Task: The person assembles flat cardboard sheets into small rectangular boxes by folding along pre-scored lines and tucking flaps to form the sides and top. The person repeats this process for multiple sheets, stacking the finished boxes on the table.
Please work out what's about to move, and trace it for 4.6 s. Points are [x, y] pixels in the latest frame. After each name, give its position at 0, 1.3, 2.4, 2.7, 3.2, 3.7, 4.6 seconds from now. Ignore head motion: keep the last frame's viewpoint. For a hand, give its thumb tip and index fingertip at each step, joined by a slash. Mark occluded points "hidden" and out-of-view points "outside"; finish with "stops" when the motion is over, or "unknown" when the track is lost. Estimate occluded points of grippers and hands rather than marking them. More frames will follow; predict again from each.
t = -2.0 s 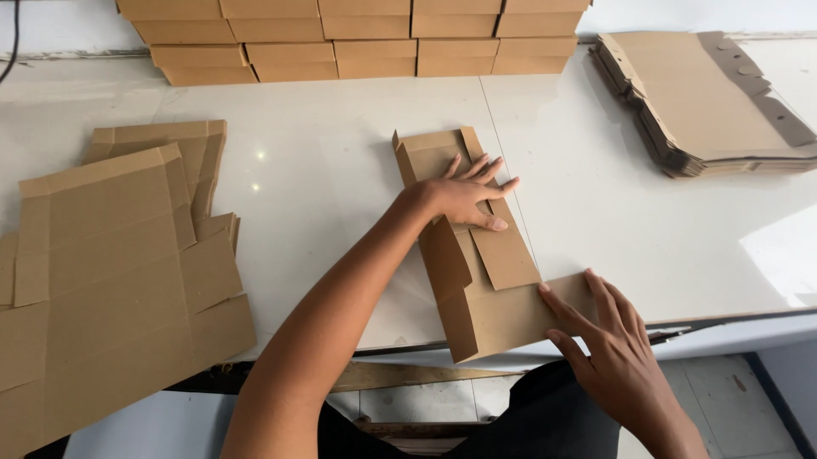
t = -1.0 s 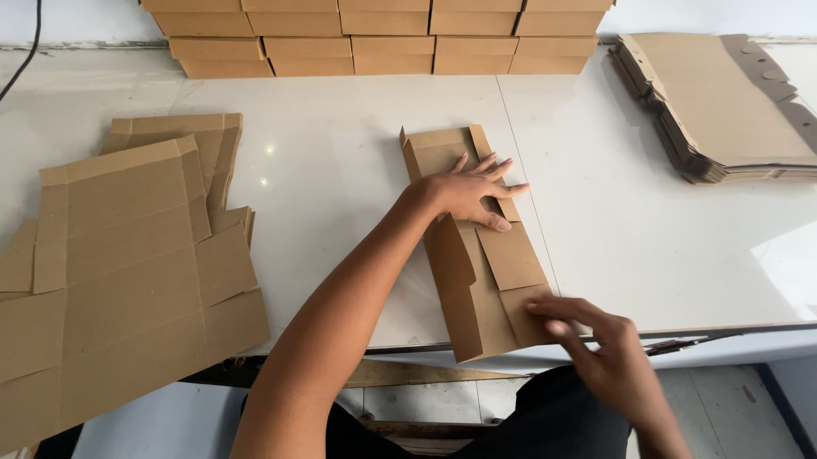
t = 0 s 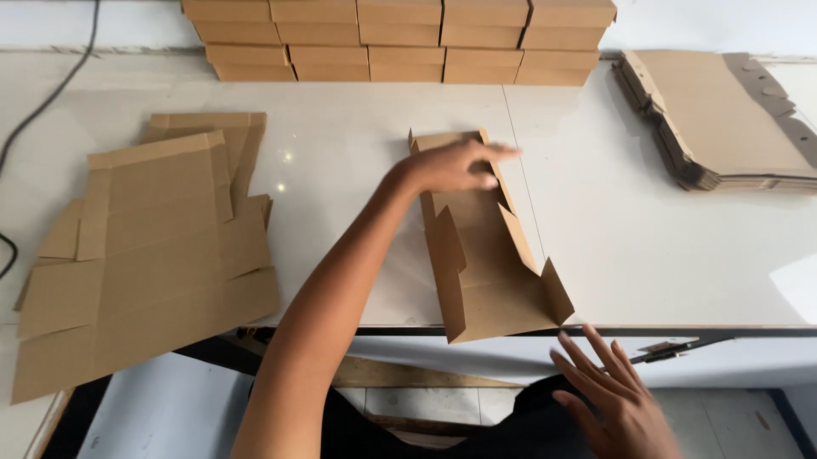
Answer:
brown cardboard folding box: [480, 242] [474, 219] [471, 144] [479, 155] [479, 153] [487, 171] [483, 174]
left hand: [490, 181]/[519, 153] [475, 277]/[454, 248] [434, 153]/[415, 108] [450, 113]/[432, 59] [424, 114]/[426, 50] [445, 121]/[451, 77] [411, 105]/[417, 76]
right hand: [561, 396]/[556, 356] [529, 246]/[528, 234] [514, 164]/[492, 139] [524, 156]/[504, 120] [536, 125]/[552, 82] [532, 125]/[545, 83] [514, 152]/[546, 78]

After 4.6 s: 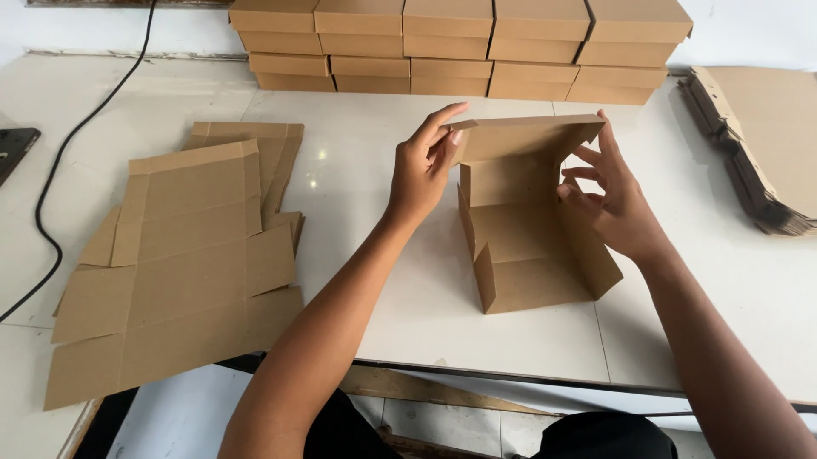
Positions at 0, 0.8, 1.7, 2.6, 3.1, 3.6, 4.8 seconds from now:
brown cardboard folding box: [526, 214] [524, 217] [528, 219] [530, 221] [539, 214] [543, 219] [539, 230]
left hand: [452, 136]/[460, 106] [450, 130]/[481, 122] [455, 144]/[465, 101] [476, 152]/[482, 133] [477, 135]/[479, 117] [475, 137]/[477, 121] [476, 141]/[472, 112]
right hand: [562, 191]/[607, 113] [554, 198]/[595, 118] [558, 200]/[561, 142] [570, 192]/[564, 169] [571, 189]/[575, 157] [577, 194]/[565, 192] [581, 189]/[565, 178]

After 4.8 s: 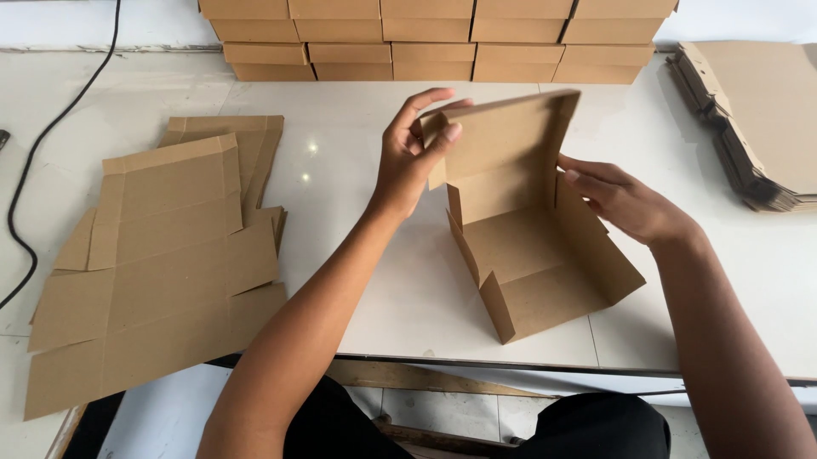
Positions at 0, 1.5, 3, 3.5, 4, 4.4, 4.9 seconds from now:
brown cardboard folding box: [526, 217] [535, 218] [532, 219] [532, 245] [536, 230] stops
left hand: [457, 127]/[452, 96] [479, 171]/[479, 141] [461, 159]/[466, 142] [465, 189]/[495, 166] [484, 190]/[502, 175] [472, 245]/[509, 187] [502, 294]/[499, 202]
right hand: [568, 172]/[552, 162] [573, 209]/[570, 164] [607, 158]/[599, 163] [612, 224]/[602, 179] [587, 241]/[606, 184] [604, 235]/[586, 183] [613, 244]/[586, 178]

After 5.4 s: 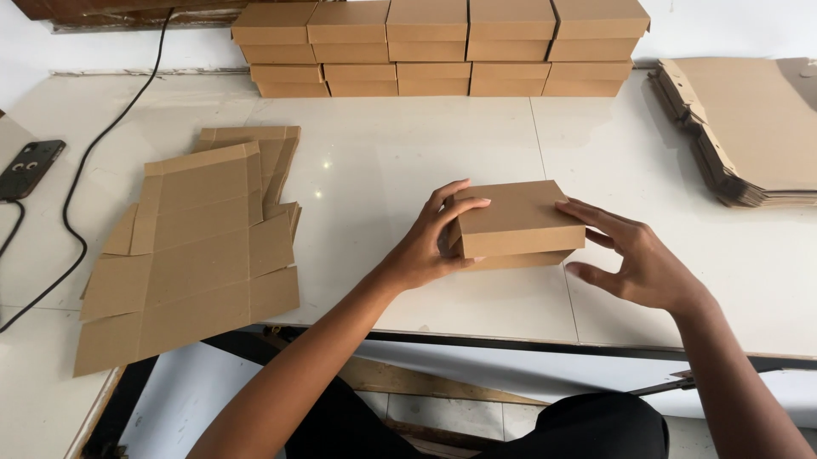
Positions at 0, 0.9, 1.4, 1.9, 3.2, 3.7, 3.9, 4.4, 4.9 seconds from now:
brown cardboard folding box: [516, 224] [514, 223] [515, 222] [515, 221] [495, 185] [313, 6] outside outside outside
flat pre-scored cardboard sheet: [198, 251] [198, 251] [198, 251] [198, 251] [198, 251] [198, 251] [224, 255] [229, 256] [219, 253]
left hand: [480, 261]/[487, 207] [480, 264]/[488, 201] [482, 268]/[469, 184] [478, 253]/[471, 186] [446, 195]/[441, 177] [294, 115]/[280, 94] [331, 166]/[321, 153] [332, 167]/[323, 155] [323, 162]/[318, 157]
right hand: [573, 267]/[562, 204] [573, 249]/[571, 222] [570, 250]/[569, 225] [567, 244]/[569, 219] [529, 218]/[518, 153] [347, 27]/outside [312, 11]/outside [290, 8]/outside [303, 38]/outside

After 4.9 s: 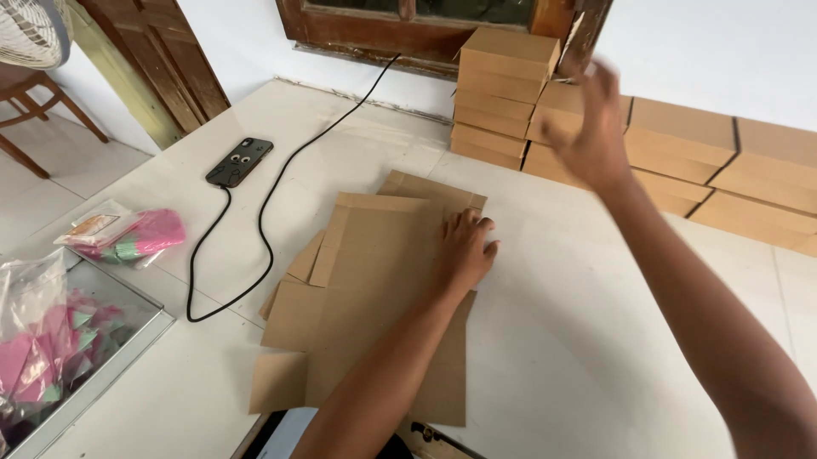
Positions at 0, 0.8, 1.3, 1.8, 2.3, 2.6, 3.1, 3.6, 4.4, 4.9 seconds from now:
flat pre-scored cardboard sheet: [368, 306] [377, 313] [439, 292] outside outside outside [732, 438] [731, 427] outside outside
left hand: [492, 242]/[488, 234] [358, 413]/[371, 371] [411, 353]/[436, 355] outside outside outside/[669, 442] [726, 435]/[715, 372] [674, 321]/[655, 284] outside [687, 432]/[692, 399]
right hand: [537, 127]/[566, 77] outside outside outside outside outside [726, 434]/[736, 386] [759, 345]/[768, 320] outside outside/[772, 442]

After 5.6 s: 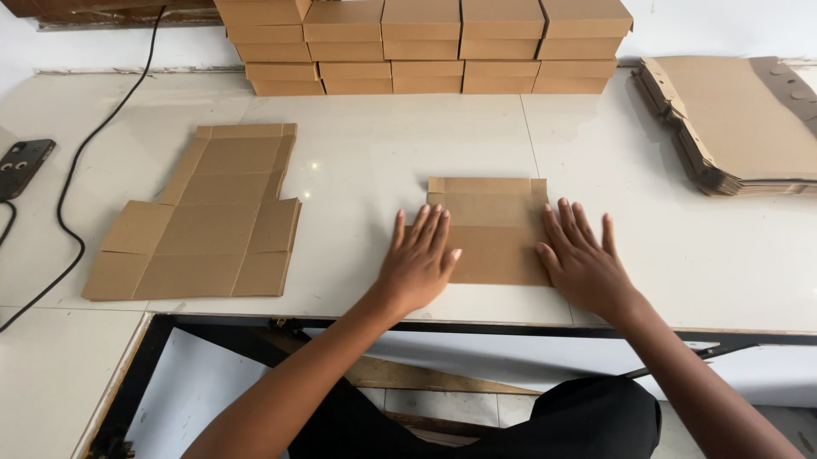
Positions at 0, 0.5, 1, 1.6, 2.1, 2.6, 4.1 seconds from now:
left hand: [462, 252]/[452, 218] [453, 244]/[452, 213] [484, 273]/[477, 224] [461, 256]/[463, 218] [462, 300]/[453, 240] [475, 342]/[485, 291] [464, 174]/[457, 145]
right hand: [533, 246]/[541, 212] [530, 249]/[531, 214] [500, 266]/[500, 218] [543, 255]/[541, 233] [531, 286]/[529, 269] [557, 291]/[540, 277] [457, 167]/[468, 147]

